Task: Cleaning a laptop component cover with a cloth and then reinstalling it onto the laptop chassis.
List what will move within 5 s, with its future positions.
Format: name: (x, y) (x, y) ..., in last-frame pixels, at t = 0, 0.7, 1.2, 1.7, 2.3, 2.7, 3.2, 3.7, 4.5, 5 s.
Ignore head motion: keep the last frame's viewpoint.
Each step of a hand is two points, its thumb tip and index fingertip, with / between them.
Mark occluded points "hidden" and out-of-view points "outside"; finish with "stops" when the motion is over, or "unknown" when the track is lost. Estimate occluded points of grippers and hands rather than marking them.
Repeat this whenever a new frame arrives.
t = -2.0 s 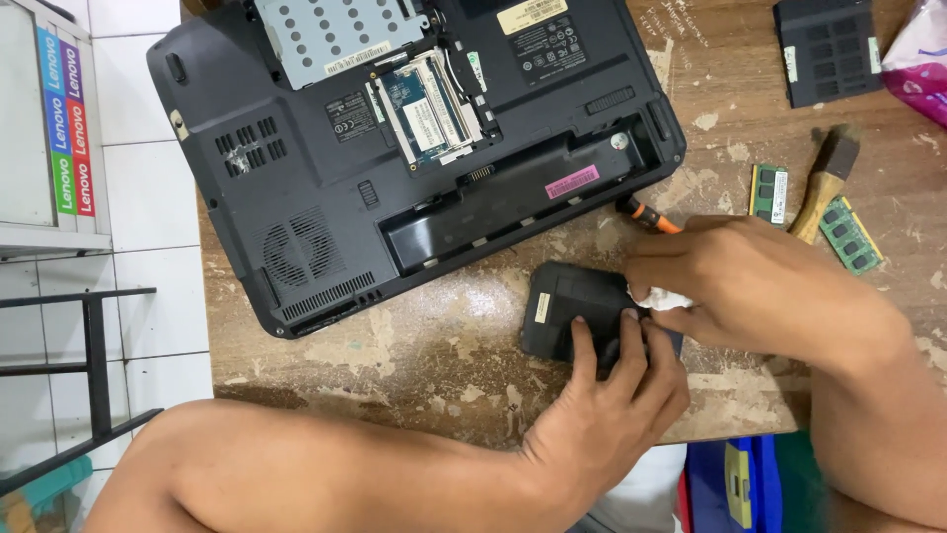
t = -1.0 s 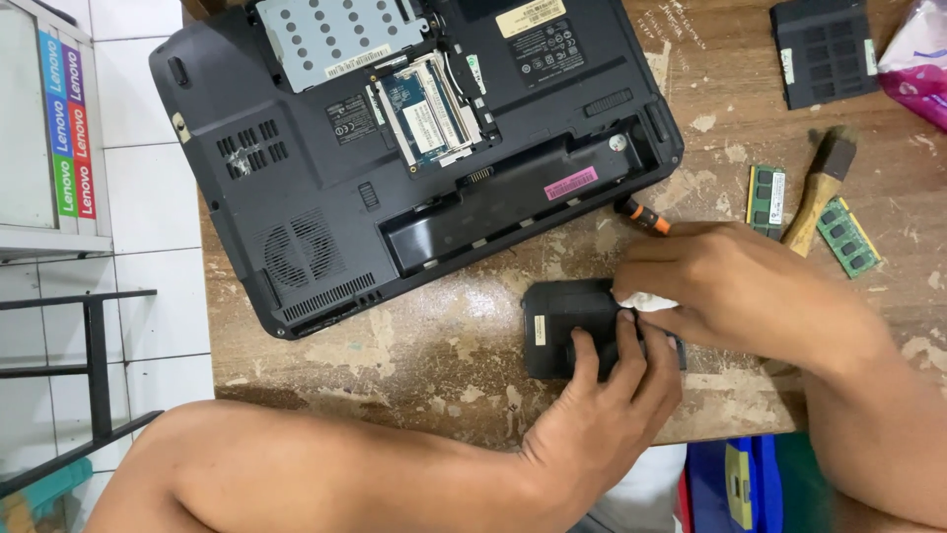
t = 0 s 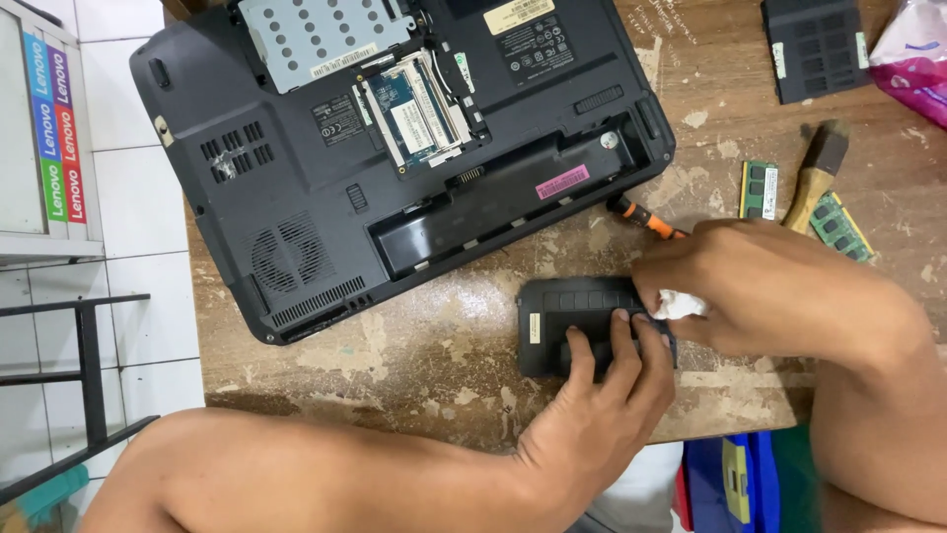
long black plastic cover panel: (595, 327) (596, 325) (597, 326) (596, 327) (595, 325) (597, 327) (588, 326) (597, 327) (614, 327) (605, 325)
crumpled white cloth: (679, 305) (695, 277) (692, 284) (664, 302) (656, 302) (652, 307) (648, 293) (640, 286) (635, 270) (637, 273)
left hand: (648, 397)/(658, 338) (647, 391)/(657, 334) (645, 394)/(659, 334) (646, 390)/(658, 335) (644, 396)/(659, 332) (661, 398)/(667, 339) (688, 486)/(681, 375) outside (614, 301)/(604, 276) (598, 379)/(603, 270)
right hand: (703, 314)/(675, 308) (687, 297)/(659, 273) (688, 303)/(662, 275) (660, 313)/(650, 302) (660, 308)/(643, 297) (654, 323)/(637, 307) (644, 314)/(627, 305) (637, 307)/(611, 305) (629, 294)/(607, 272) (639, 306)/(610, 271)

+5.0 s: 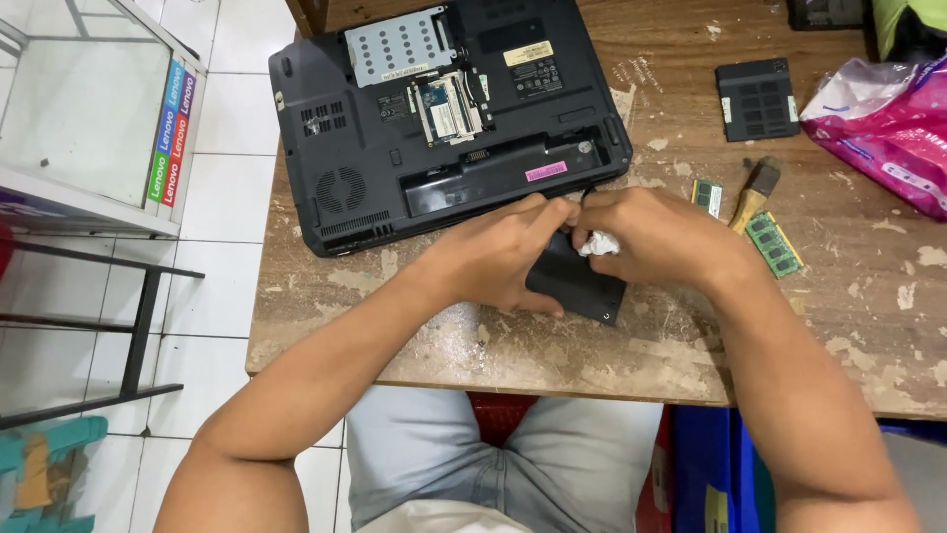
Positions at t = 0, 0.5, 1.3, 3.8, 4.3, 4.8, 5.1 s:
long black plastic cover panel: (568, 278) (562, 276) (564, 273) (435, 262) (410, 262) (322, 203) (321, 250)
crumpled white cloth: (599, 244) (602, 245) (670, 160) hidden (707, 105) stops
black laptop: (445, 121) (445, 121) (445, 121) (445, 121) (443, 132) (442, 141) (452, 176)
left hand: (558, 319)/(567, 226) (553, 320)/(568, 213) (542, 318)/(562, 242) (430, 306)/(390, 260) (395, 310)/(342, 256) (321, 250)/(254, 218) (318, 298)/(254, 252)
right hand: (598, 270)/(579, 243) (600, 270)/(582, 241) (647, 170)/(649, 152) unknown

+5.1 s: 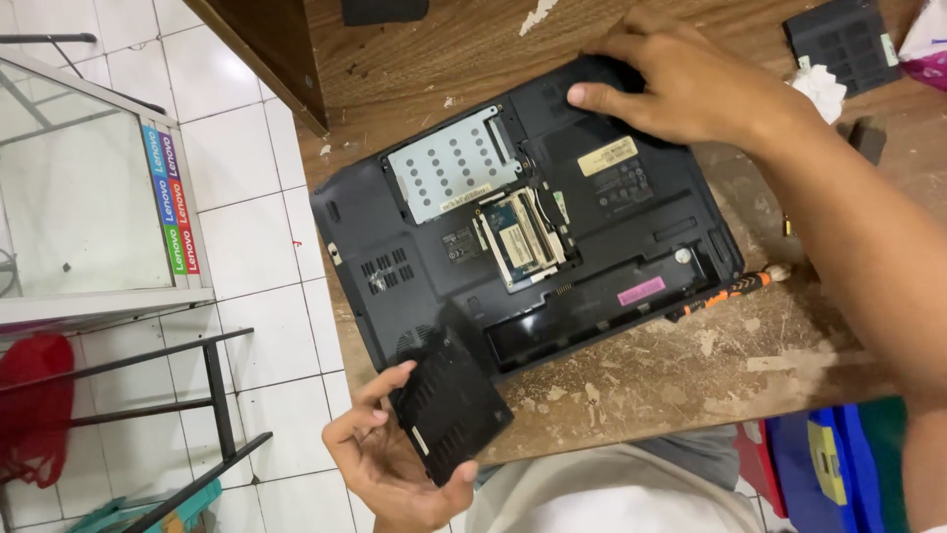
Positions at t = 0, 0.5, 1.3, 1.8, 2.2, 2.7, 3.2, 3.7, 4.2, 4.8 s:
long black plastic cover panel: (448, 397) (498, 357) (643, 173) (623, 175) (626, 161) (686, 154) (676, 167) (660, 173) (663, 168) (660, 159)
black laptop: (524, 237) (552, 262) stops
orange and black screwdriver: (731, 290) (731, 290) (791, 327) (784, 313) stops
wooden brush with red tip: (863, 144) (863, 144) (863, 144) (876, 178) (849, 194) outside (836, 48) (836, 82) (858, 84) (877, 62)
left hand: (471, 460)/(384, 419) (521, 413)/(446, 373) (632, 229)/(624, 145) (592, 245)/(590, 131) (594, 223)/(599, 110) (638, 206)/(716, 82) (622, 221)/(651, 120) (613, 230)/(632, 125) (620, 226)/(631, 116) (616, 218)/(636, 117)
right hand: (576, 96)/(583, 51) (701, 252)/(715, 205) (790, 330)/(779, 302) (882, 223)/(832, 176) (894, 206)/(861, 167) outside (730, 100)/(743, 101) (718, 138)/(723, 144) (747, 116)/(758, 121) (744, 110)/(747, 104)

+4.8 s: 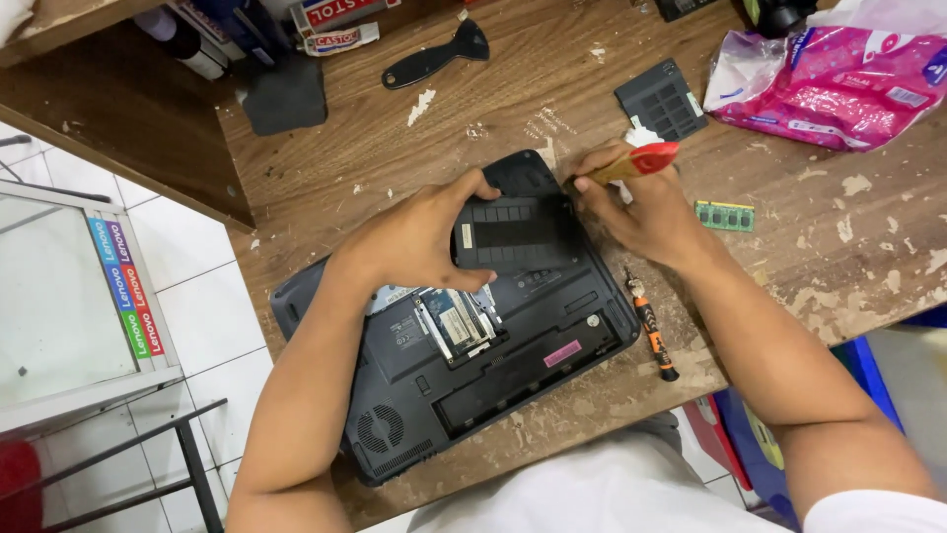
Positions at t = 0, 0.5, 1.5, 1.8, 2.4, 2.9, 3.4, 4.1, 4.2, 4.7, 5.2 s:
long black plastic cover panel: (516, 232) (521, 235) (522, 234) (521, 235) (523, 237) (518, 240) (516, 245) (517, 245) (514, 247) (510, 250) (508, 252)
wooden brush with red tip: (621, 167) (598, 187) (603, 182) (613, 175) (623, 166) (598, 175) (568, 170) (523, 179) (515, 189) (502, 191) (495, 210)
left hand: (490, 284)/(494, 201) (491, 286)/(497, 203) (494, 287)/(496, 200) (495, 284)/(496, 200) (493, 292)/(491, 205) (492, 295)/(490, 209) (490, 295)/(489, 212) (495, 298)/(479, 213) (494, 300)/(476, 211) (488, 298)/(468, 211) (487, 304)/(468, 217)
right hand: (577, 183)/(578, 179) (566, 204)/(569, 200) (567, 193)/(567, 181) (578, 186)/(579, 178) (584, 175)/(580, 173) (565, 187)/(564, 184) (534, 193)/(530, 191) (495, 200)/(487, 196) (487, 215)/(478, 206) (475, 215)/(467, 212) (464, 230)/(463, 232)

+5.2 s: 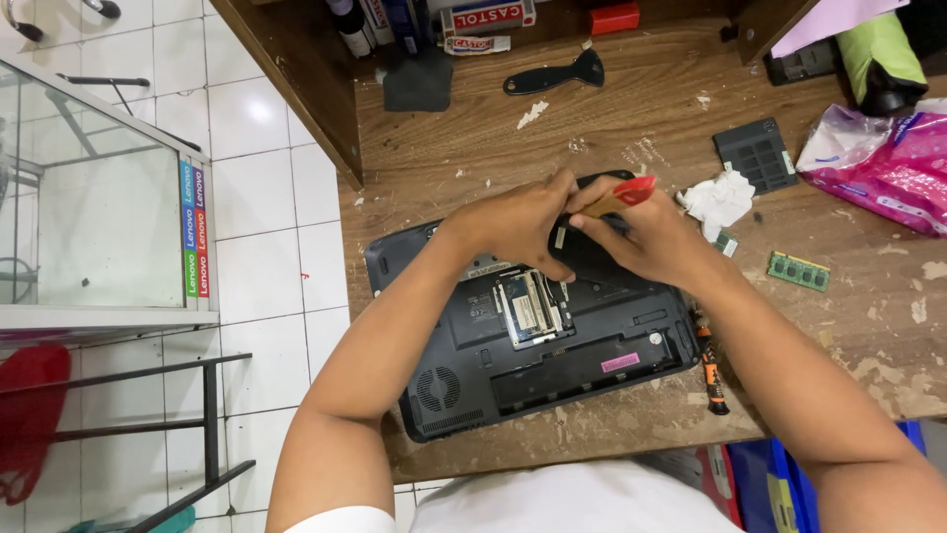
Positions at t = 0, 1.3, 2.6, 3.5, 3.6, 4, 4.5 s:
long black plastic cover panel: (599, 249) (611, 240) (610, 242) (613, 238) stops
wooden brush with red tip: (608, 203) (700, 206) (719, 192) (689, 202) (702, 205) (708, 208) (682, 218)
right hand: (571, 217)/(571, 218) (657, 222)/(660, 219) (684, 212)/(681, 211) (676, 230)/(678, 232) (667, 226)/(664, 229) (662, 218)/(657, 214) (644, 241)/(638, 231)

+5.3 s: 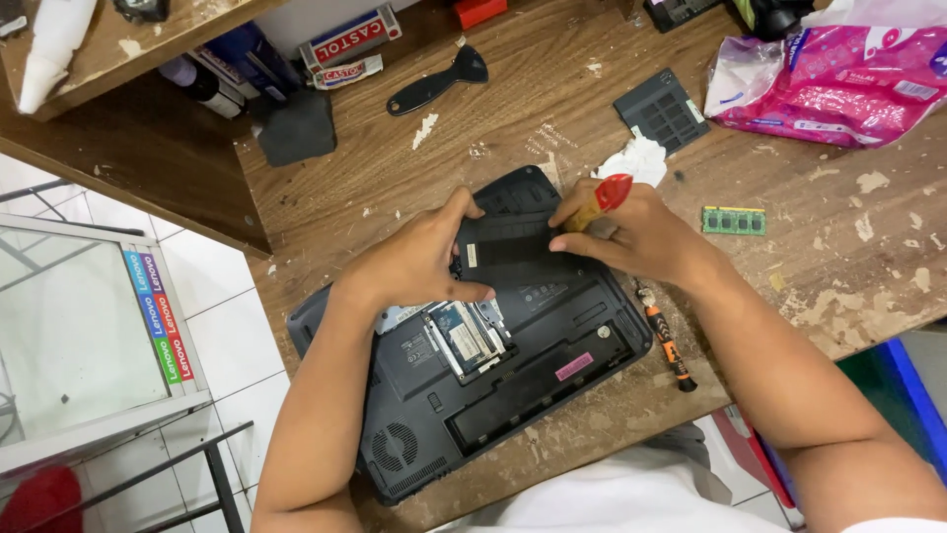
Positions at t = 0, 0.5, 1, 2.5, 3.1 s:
long black plastic cover panel: (518, 250) (518, 252) (519, 250) (573, 110) (574, 115)
wooden brush with red tip: (587, 212) (589, 215) (611, 222) (712, 95) (693, 121)
left hand: (484, 303)/(477, 221) (482, 301)/(476, 225) (484, 305)/(477, 227) (557, 156)/(518, 86) (471, 235)/(461, 184)
right hand: (548, 241)/(548, 228) (560, 254)/(561, 237) (574, 265)/(581, 246) (691, 144)/(709, 149) (687, 179)/(719, 162)

